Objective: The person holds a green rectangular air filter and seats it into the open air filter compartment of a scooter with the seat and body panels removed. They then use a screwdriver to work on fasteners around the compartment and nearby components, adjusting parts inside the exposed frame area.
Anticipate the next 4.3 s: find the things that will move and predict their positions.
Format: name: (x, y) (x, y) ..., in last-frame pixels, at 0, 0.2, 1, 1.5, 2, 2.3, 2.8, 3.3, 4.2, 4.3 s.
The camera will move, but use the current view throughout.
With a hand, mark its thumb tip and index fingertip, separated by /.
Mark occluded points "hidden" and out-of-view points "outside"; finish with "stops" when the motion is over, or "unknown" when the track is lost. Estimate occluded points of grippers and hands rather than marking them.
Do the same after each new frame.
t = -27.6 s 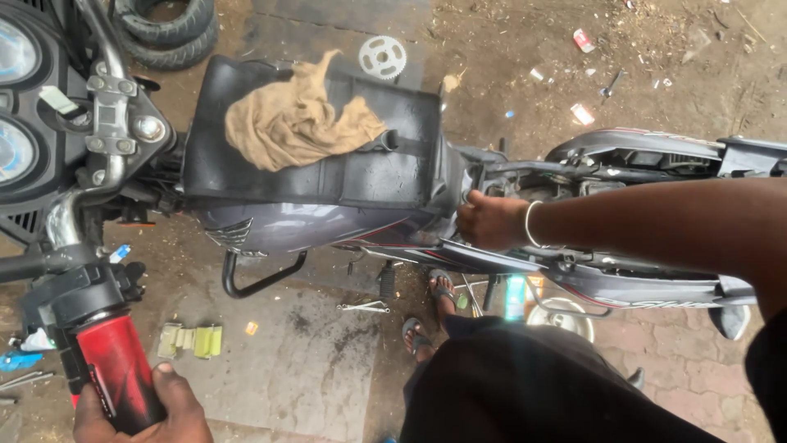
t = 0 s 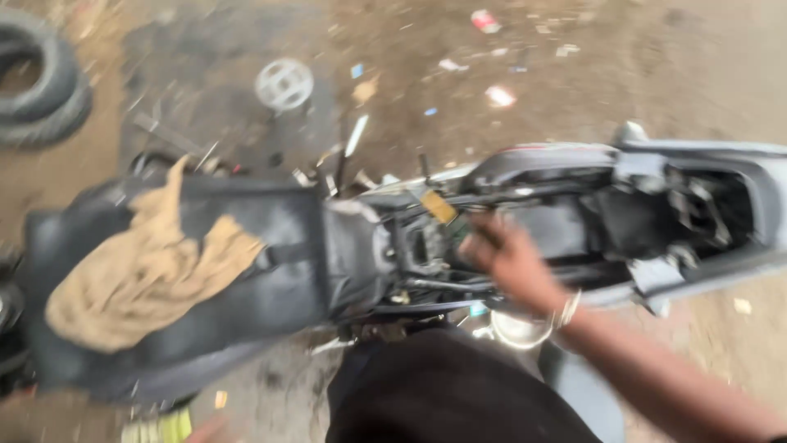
green and yellow screwdriver: (448, 218) (360, 338) (397, 322) (408, 252) (414, 239) (408, 216) (418, 216) (413, 206) stops
black plastic air filter cover: (633, 221) (633, 221) (568, 237) (440, 253) (446, 242) (442, 243) (442, 234) (440, 238) stops
right hand: (466, 251)/(462, 224) (501, 299)/(481, 269) (605, 196)/(585, 175) (430, 231)/(411, 215) (448, 228)/(439, 220) (446, 227)/(442, 221) (458, 257)/(446, 236) (447, 259)/(442, 246) (456, 281)/(444, 247) (456, 283)/(444, 247)

